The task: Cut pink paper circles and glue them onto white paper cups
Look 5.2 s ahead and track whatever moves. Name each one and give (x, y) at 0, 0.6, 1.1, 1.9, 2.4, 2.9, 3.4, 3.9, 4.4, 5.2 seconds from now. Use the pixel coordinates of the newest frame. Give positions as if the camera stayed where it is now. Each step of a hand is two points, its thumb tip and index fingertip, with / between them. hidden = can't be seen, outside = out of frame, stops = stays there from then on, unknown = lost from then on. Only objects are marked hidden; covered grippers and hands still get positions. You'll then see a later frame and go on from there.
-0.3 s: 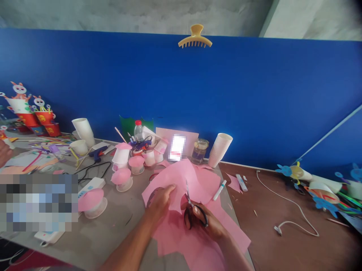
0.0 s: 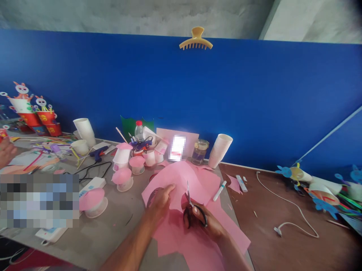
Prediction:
black-handled scissors: (189, 203) (215, 191) (205, 194) (220, 190) (220, 191) (220, 192) (222, 190) (221, 192) (216, 192) (194, 199)
pink paper sheet with curved cutouts: (180, 183) (181, 186) (182, 189) (195, 188) (195, 188) (195, 188) (201, 181) hidden hidden (187, 176)
right hand: (193, 206)/(183, 210) (213, 195)/(206, 185) (198, 195)/(199, 191) (210, 190)/(215, 188) (210, 190)/(215, 189) (211, 190)/(216, 189) (212, 190)/(217, 188) (210, 189)/(215, 189) (205, 192)/(209, 190) (189, 202)/(190, 203)

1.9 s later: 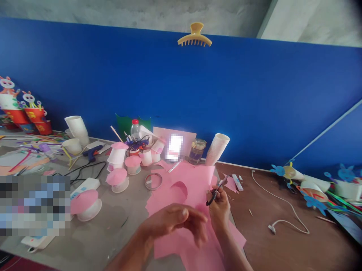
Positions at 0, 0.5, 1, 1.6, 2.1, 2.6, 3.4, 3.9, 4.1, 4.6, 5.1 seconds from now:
black-handled scissors: (217, 190) (216, 191) (216, 192) (218, 190) (217, 192) (212, 192) (191, 200) (189, 204) (189, 205) (189, 199) (190, 199)
pink paper sheet with curved cutouts: (191, 188) (191, 188) (191, 188) (197, 182) hidden hidden (184, 176) (181, 177) (182, 177) (181, 177) (184, 178)
right hand: (207, 190)/(211, 188) (206, 191)/(211, 189) (208, 190)/(213, 189) (209, 190)/(214, 188) (207, 190)/(212, 189) (202, 192)/(206, 190) (185, 203)/(187, 203) (183, 206)/(185, 209) (182, 205)/(185, 208) (184, 200)/(185, 205) (185, 200)/(184, 202)

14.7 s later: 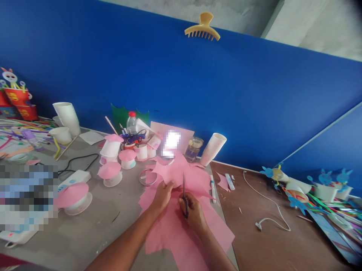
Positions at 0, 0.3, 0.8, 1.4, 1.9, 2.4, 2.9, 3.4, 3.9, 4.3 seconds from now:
left hand: (177, 180)/(177, 186) (176, 179)/(176, 186) (175, 179)/(176, 186) (172, 177)/(170, 182) (174, 178)/(173, 184) (175, 181)/(176, 190) (176, 182)/(176, 190) (177, 184)/(176, 192) stops

